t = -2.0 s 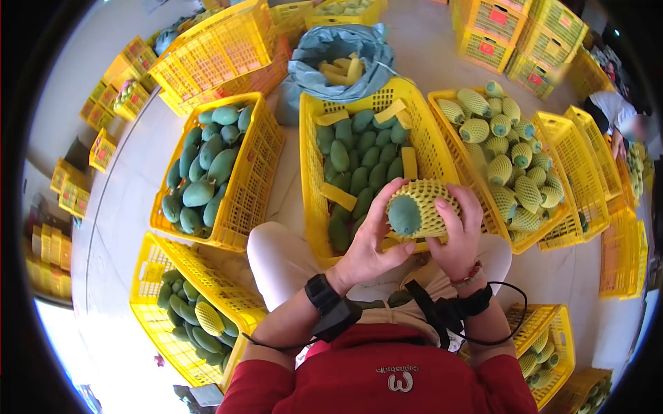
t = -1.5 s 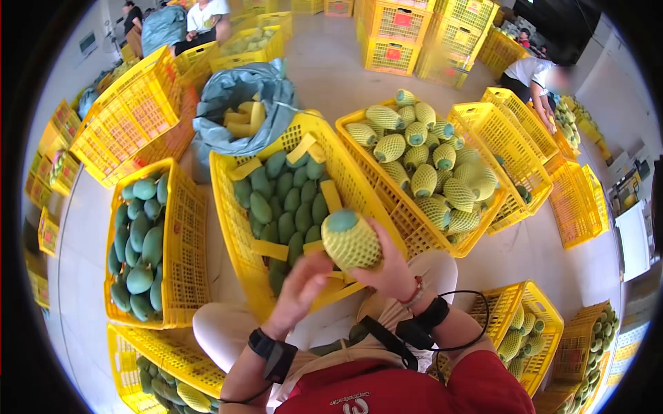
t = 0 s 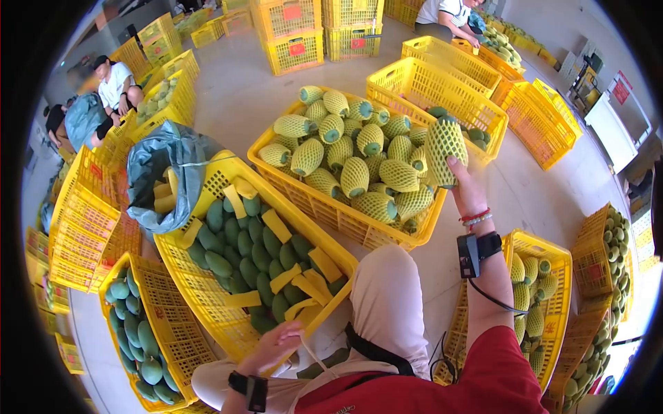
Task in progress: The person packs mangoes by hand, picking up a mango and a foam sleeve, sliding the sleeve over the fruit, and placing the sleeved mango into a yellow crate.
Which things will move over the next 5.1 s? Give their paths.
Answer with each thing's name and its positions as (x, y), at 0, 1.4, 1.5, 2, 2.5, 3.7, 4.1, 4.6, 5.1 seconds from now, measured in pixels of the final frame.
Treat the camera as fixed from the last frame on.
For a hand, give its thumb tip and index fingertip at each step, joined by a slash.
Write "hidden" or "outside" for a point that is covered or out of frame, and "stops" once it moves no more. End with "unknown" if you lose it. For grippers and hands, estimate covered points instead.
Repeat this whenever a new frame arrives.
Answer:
green mango: hidden (211, 261) (211, 261) (242, 249) (258, 306) (265, 317) (244, 316) (237, 280) (394, 122)
yellow foam net sleeve: hidden hidden hidden (259, 269) (245, 309) (235, 307) (230, 297) (237, 282) (395, 124)
left hand: (300, 343)/(301, 326) (277, 289)/(286, 294) (279, 288)/(287, 292) (252, 278)/(255, 275) (241, 316)/(244, 303) (256, 330)/(252, 326) (267, 331)/(229, 303) (249, 307)/(227, 282) (276, 293)/(263, 281)
right hand: (452, 159)/(454, 142) (212, 268)/(215, 251) (212, 268)/(215, 251) (243, 238)/(235, 248) (264, 303)/(253, 304) (267, 323)/(263, 299) (261, 309)/(244, 299) (255, 316)/(244, 310) (388, 134)/(401, 111)

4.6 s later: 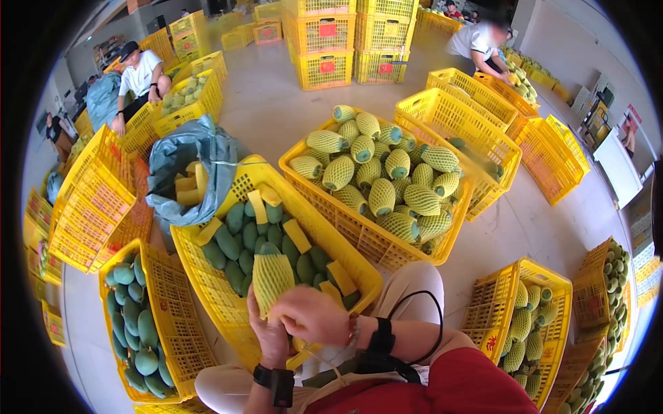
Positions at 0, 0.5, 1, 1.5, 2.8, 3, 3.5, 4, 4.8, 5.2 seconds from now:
green mango: (272, 279) (422, 150) hidden hidden hidden hidden hidden hidden hidden hidden
yellow foam net sleeve: (272, 282) (423, 152) hidden hidden hidden hidden hidden hidden hidden hidden
green mango: (273, 211) (273, 211) (273, 211) (265, 218) (309, 324) (314, 334) (300, 295) (286, 294) hidden hidden
yellow foam net sleeve: hidden hidden (323, 316) (320, 319) (259, 307) (266, 299) (279, 282) (286, 279) hidden hidden
left hand: (284, 306)/(258, 281) (295, 300)/(283, 286) (317, 321)/(310, 311) (312, 321)/(311, 319) (276, 315)/(275, 305) (288, 321)/(289, 311) (298, 319)/(284, 308) (304, 314)/(275, 296) (323, 291)/(307, 270) (306, 299)/(296, 287)
right hand: (288, 316)/(278, 309) (416, 160)/(429, 140) (271, 226)/(280, 213) (265, 215)/(269, 217) (317, 328)/(299, 303) (319, 339)/(300, 303) (299, 304)/(305, 281) (301, 304)/(296, 301) (433, 169)/(444, 150) (442, 170)/(446, 145)

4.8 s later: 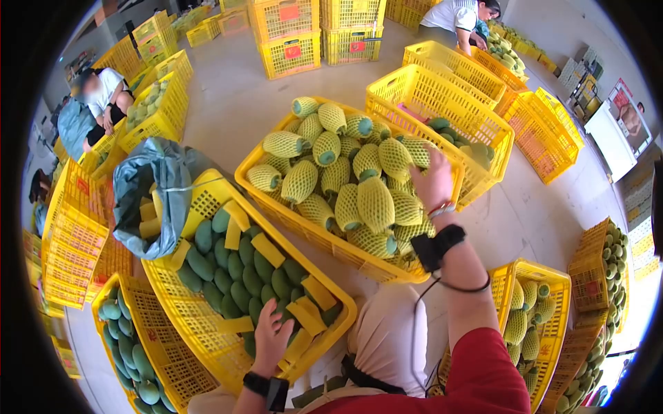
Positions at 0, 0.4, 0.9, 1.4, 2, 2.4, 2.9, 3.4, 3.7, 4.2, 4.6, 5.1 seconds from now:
green mango: hidden hidden (528, 232) (493, 295) (487, 201) (328, 177) (274, 199) hidden hidden hidden hidden hidden
yellow foam net sleeve: hidden hidden (524, 234) (494, 291) (484, 202) (329, 176) (277, 197) hidden hidden hidden hidden hidden
green mango: (247, 347) (247, 347) (247, 347) (247, 347) (247, 347) (247, 347) (247, 347) (247, 347) (248, 350) (249, 355) (229, 343) (230, 332)
left hand: (291, 324)/(273, 302) (279, 328)/(268, 314) (285, 338)/(277, 322) (282, 355)/(275, 338) (268, 352)/(261, 338) (252, 349)/(244, 338) (261, 332)/(256, 324) (303, 344)/(302, 341) (297, 346)/(300, 345) (295, 344)/(297, 343) (293, 342)/(294, 341) (229, 337)/(246, 329)
right hand: (409, 172)/(422, 147) (422, 165)/(426, 136) (528, 250)/(523, 227) (473, 307)/(522, 291) (480, 224)/(501, 197) (325, 179)/(348, 160) (271, 220)/(273, 199) (266, 330)/(260, 320) (252, 357)/(257, 342) (257, 361)/(251, 346) (236, 345)/(231, 333) (245, 340)/(234, 305)

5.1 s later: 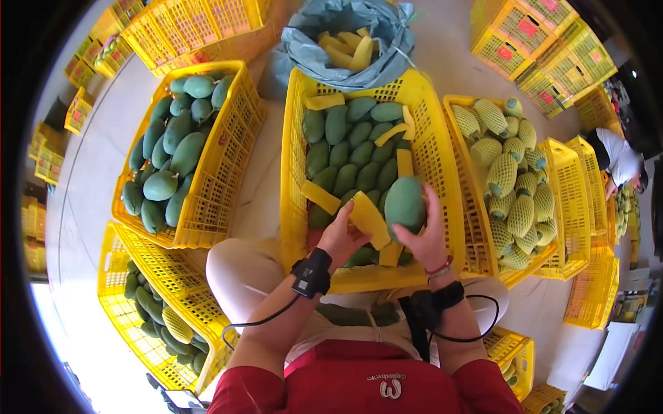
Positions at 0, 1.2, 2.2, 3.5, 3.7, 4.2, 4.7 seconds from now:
green mango: (405, 206) (395, 298) (413, 282) (557, 390) outside (459, 401) hidden
yellow foam net sleeve: (369, 219) (380, 222) (411, 234) (547, 383) outside (454, 399) hidden
left hand: (351, 205)/(365, 212) (359, 254)/(368, 245) (398, 298)/(385, 239) (381, 233)/(392, 205) (370, 220)/(374, 199) (344, 218)/(345, 202) (339, 201)/(340, 185)
right hand: (400, 223)/(418, 187) (395, 291)/(391, 248) (434, 245)/(434, 232) (536, 384)/(560, 386) outside (444, 401)/(464, 399) (421, 254)/(420, 233)

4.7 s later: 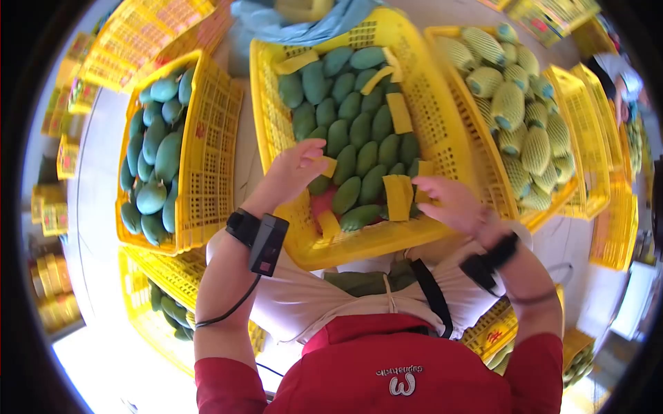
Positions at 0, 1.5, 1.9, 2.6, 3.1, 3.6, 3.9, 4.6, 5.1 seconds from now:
green mango: (360, 217) (354, 182) (373, 182) (382, 241) (381, 232) (380, 211) (385, 206) (549, 334) (441, 376)
yellow foam net sleeve: (398, 197) (299, 133) (333, 169) (364, 181) (354, 183) (380, 178) (385, 194) (542, 330) (441, 376)
left hand: (323, 165)/(322, 147) (278, 109)/(290, 119) (314, 170)/(328, 163) (347, 228)/(350, 220) (337, 226)/(340, 202) (387, 251)/(356, 198) (387, 249)/(362, 206) (473, 258)/(490, 224) (358, 164)/(355, 146)
right hand: (428, 209)/(423, 184) (365, 175)/(349, 153) (399, 168)/(362, 168) (384, 263)/(378, 216) (383, 249)/(381, 195) (415, 207)/(405, 185) (397, 238)/(396, 237) (546, 347)/(555, 336) (446, 373)/(451, 382)

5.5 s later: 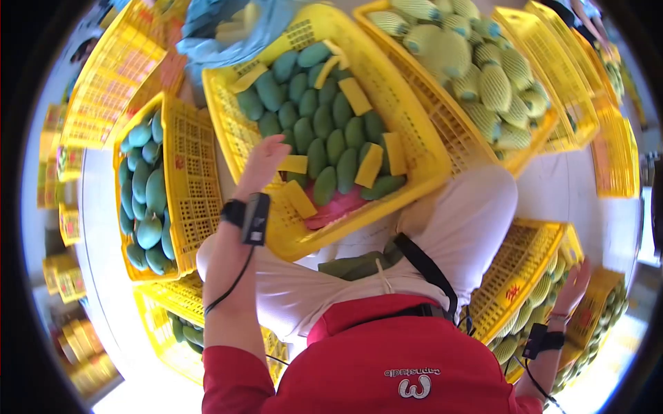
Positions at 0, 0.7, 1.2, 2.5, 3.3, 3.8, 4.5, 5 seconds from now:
green mango: (347, 171) (344, 176) (344, 133) (340, 187) (365, 150) (538, 337) hidden hidden
yellow foam net sleeve: (292, 164) (281, 173) (306, 131) (325, 142) (344, 150) (536, 336) hidden hidden
yellow foam net sleeve: (369, 166) (369, 166) (369, 166) (369, 166) (369, 166) (369, 166) (369, 166) (338, 167)
left hand: (288, 149)/(283, 140) (297, 163)/(298, 158) (270, 122)/(281, 122) (347, 220)/(297, 174) (387, 226)/(342, 175) (356, 148)/(352, 124) (288, 156)/(283, 144) (272, 140)/(264, 129)
right hand: (569, 270)/(579, 261) (354, 168)/(343, 161) (355, 121)/(342, 111) (360, 185)/(357, 150) (393, 223)/(422, 158) (537, 337)/(534, 336) (493, 189)/(496, 162) (351, 155)/(345, 152)

